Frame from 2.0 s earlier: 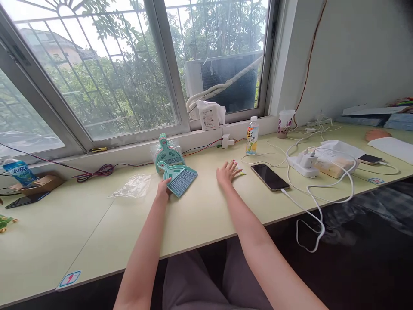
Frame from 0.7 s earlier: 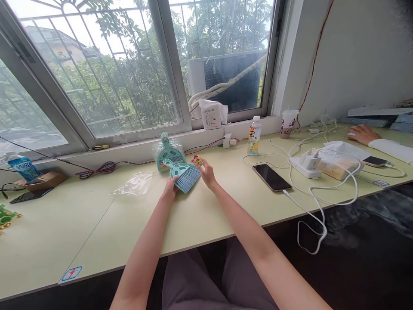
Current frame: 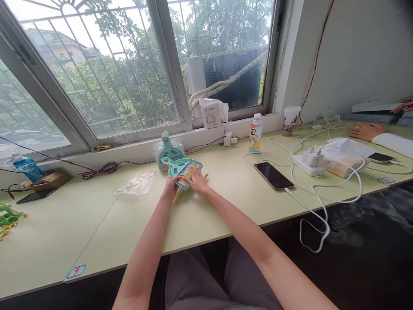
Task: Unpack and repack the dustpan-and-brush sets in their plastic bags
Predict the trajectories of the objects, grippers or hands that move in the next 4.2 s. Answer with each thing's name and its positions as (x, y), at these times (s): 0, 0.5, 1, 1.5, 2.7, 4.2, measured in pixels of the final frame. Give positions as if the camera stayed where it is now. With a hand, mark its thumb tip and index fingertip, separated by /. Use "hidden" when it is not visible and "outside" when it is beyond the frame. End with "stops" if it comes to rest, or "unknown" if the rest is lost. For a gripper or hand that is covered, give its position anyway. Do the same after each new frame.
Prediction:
teal dustpan-and-brush set: (183, 171) (186, 169) (188, 171) (180, 174) (185, 166) (195, 162)
colorful label card: (187, 176) (191, 171) (192, 173) (186, 175) (192, 167) (198, 172)
clear plastic bag: (137, 184) (137, 184) (144, 182) (140, 159) (161, 157) (181, 153)
left hand: (182, 176)/(179, 170) (172, 170)/(175, 169) (150, 188)/(154, 186) (156, 180)/(154, 164) (165, 166)/(160, 161) (191, 170)/(188, 164)
right hand: (184, 176)/(189, 164) (193, 172)/(194, 169) (194, 173)/(195, 170) (188, 175)/(188, 172) (191, 169)/(193, 167) (206, 161)/(207, 162)

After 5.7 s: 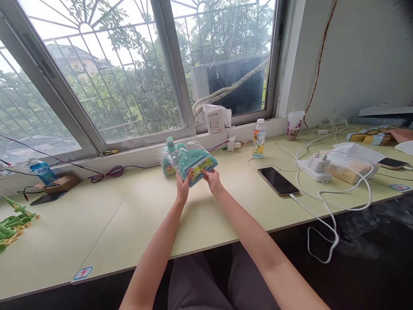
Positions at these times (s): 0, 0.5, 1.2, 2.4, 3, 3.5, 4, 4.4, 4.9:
teal dustpan-and-brush set: (196, 164) (196, 164) (198, 162) (191, 166) (194, 169) (182, 170) (188, 174) (189, 176) (196, 166)
colorful label card: (201, 169) (200, 170) (202, 168) (195, 172) (199, 174) (184, 176) (191, 181) (191, 181) (197, 173)
clear plastic bag: (190, 159) (191, 160) (193, 160) (189, 168) (193, 170) (181, 170) (188, 175) (189, 176) (196, 166)
left hand: (191, 174)/(183, 168) (187, 173)/(175, 166) (191, 178)/(197, 173) (185, 171)/(191, 167) (192, 177)/(192, 175) (175, 178)/(177, 175) (182, 184)/(185, 181) (181, 177)/(180, 172) (189, 175)/(190, 175)
right hand: (200, 169)/(204, 167) (200, 170)/(204, 168) (203, 169)/(206, 167) (196, 171)/(199, 168) (200, 173)/(202, 171) (206, 173)/(202, 163) (203, 171)/(202, 170) (204, 175)/(203, 169) (211, 173)/(211, 166)

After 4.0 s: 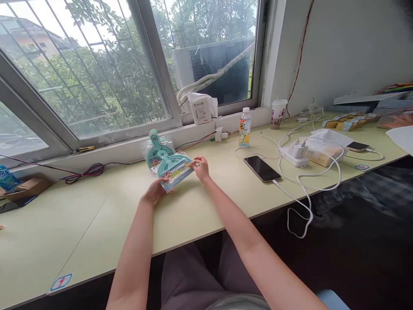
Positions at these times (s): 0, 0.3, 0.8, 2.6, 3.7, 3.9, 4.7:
teal dustpan-and-brush set: (174, 169) (176, 170) (182, 160) (222, 151) (226, 150) stops
colorful label card: (177, 176) (178, 175) (184, 167) (221, 155) (227, 153) stops
clear plastic bag: (174, 170) (176, 170) (182, 160) (222, 151) (226, 150) stops
teal dustpan: (157, 152) (157, 152) (157, 152) (157, 152) (157, 165) (174, 167) (176, 165)
teal brush with blue bristles: (157, 153) (157, 153) (157, 153) (157, 153) (160, 165) (175, 168) (177, 166)
colorful label card: (157, 165) (157, 165) (157, 165) (157, 165) (163, 175) (176, 179) (181, 173)
clear plastic bag: (157, 152) (157, 152) (157, 152) (157, 152) (154, 165) (172, 167) (176, 166)
left hand: (168, 179)/(172, 176) (167, 172)/(165, 167) (174, 170)/(176, 169) (167, 180)/(168, 177) (159, 178)/(154, 171) (164, 173)/(158, 169) (174, 173)/(172, 169)
right hand: (190, 165)/(189, 164) (191, 168)/(190, 162) (198, 165)/(198, 159) (225, 149)/(226, 141) (177, 174)/(174, 173) (193, 176)/(189, 175) (190, 172)/(189, 175)

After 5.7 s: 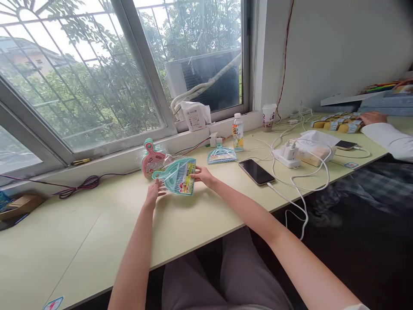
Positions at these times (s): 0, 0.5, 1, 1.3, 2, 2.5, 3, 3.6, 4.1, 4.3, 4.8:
teal dustpan: (178, 177) (177, 187) (186, 171) (188, 168) (178, 178) (188, 186) (191, 186) (189, 187) (171, 184) (172, 188) (175, 191)
teal brush with blue bristles: (177, 177) (177, 187) (187, 171) (188, 168) (178, 180) (187, 187) (190, 187) (192, 184) (207, 173) (210, 182) (209, 185)
colorful label card: (187, 178) (187, 188) (191, 174) (191, 173) (205, 165) (202, 173) stops
clear plastic bag: (177, 175) (165, 182) (133, 191) (121, 199) stops
left hand: (159, 177)/(166, 182) (164, 177)/(164, 178) (136, 192)/(124, 192) (136, 181)/(129, 181) (165, 177)/(170, 177) (178, 177)/(184, 178) (180, 177)/(185, 174) (177, 176)/(184, 174) (158, 184)/(162, 181) (157, 189)/(159, 189) (160, 187)/(161, 189)
right hand: (188, 176)/(189, 169) (188, 184)/(184, 175) (194, 170)/(196, 165) (196, 169)/(199, 164) (212, 161)/(207, 167) (189, 171)/(190, 177) (189, 174)/(191, 175) (194, 170)/(193, 176) (201, 158)/(199, 169) (205, 166)/(207, 172) (202, 180)/(205, 178)

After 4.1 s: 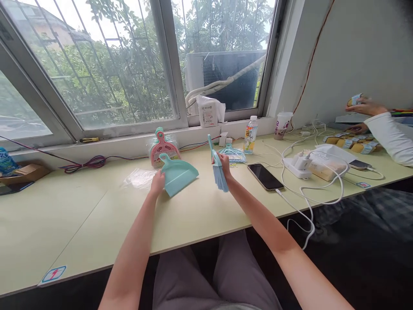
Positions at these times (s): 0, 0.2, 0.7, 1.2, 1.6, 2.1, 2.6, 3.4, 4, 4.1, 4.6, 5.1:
teal dustpan: (177, 176) (178, 179) (180, 182) (187, 183) (210, 183) (208, 184) (204, 180) (198, 174) (176, 171) (176, 171) (182, 170) (191, 170)
teal brush with blue bristles: (217, 169) (217, 179) (216, 182) (212, 179) (211, 182) (210, 183) (210, 183) (198, 176) (176, 172) (176, 171) (182, 171) (189, 171)
colorful label card: (232, 166) (232, 166) (232, 166) (232, 166) (232, 166) (232, 166) (232, 166) (232, 166) (211, 175) (212, 176) (215, 161) (201, 174)
left hand: (165, 173)/(169, 171) (163, 178)/(165, 178) (167, 176)/(167, 179) (174, 178)/(173, 183) (196, 180)/(194, 184) (190, 182)/(196, 183) unknown
right hand: (214, 153)/(209, 164) (214, 162)/(215, 168) (209, 176)/(212, 174) (205, 173)/(207, 171) (200, 180)/(202, 178) (198, 182)/(200, 180) (199, 182)/(200, 180) (206, 161)/(207, 163) (204, 173)/(206, 173) (204, 174)/(208, 170) (209, 162)/(210, 161) (190, 177)/(191, 166)

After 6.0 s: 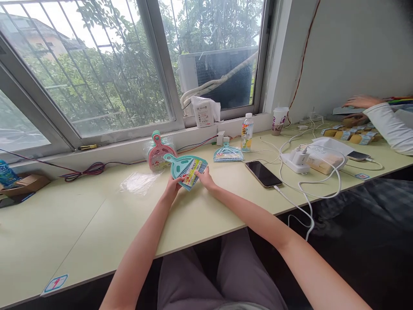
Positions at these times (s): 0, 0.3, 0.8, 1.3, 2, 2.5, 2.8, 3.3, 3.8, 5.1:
teal dustpan: (188, 170) (188, 169) (188, 169) (190, 168) (191, 169) (190, 171) (189, 174) (186, 179) (187, 176) (188, 167)
teal brush with blue bristles: (187, 170) (187, 169) (187, 169) (189, 168) (189, 169) (189, 171) (188, 174) (184, 178) (187, 175) (188, 167)
clear plastic bag: (139, 183) (139, 183) (139, 183) (139, 183) (146, 180) (151, 182) (151, 184) (149, 179) (160, 169) (164, 157)
left hand: (186, 178)/(185, 170) (185, 177)/(184, 170) (184, 176)/(184, 170) (171, 170)/(176, 171) (158, 182)/(165, 177) (163, 178)/(160, 173) (164, 187)/(169, 180) (158, 184)/(163, 177) (166, 180)/(174, 170) (168, 166)/(170, 162)
right hand: (195, 171)/(200, 164) (194, 172)/(196, 170) (194, 172)/(196, 169) (197, 170)/(199, 167) (198, 171)/(200, 168) (198, 172)/(199, 169) (196, 174)/(198, 170) (193, 178)/(194, 173) (195, 176)/(196, 172) (195, 169)/(198, 167)

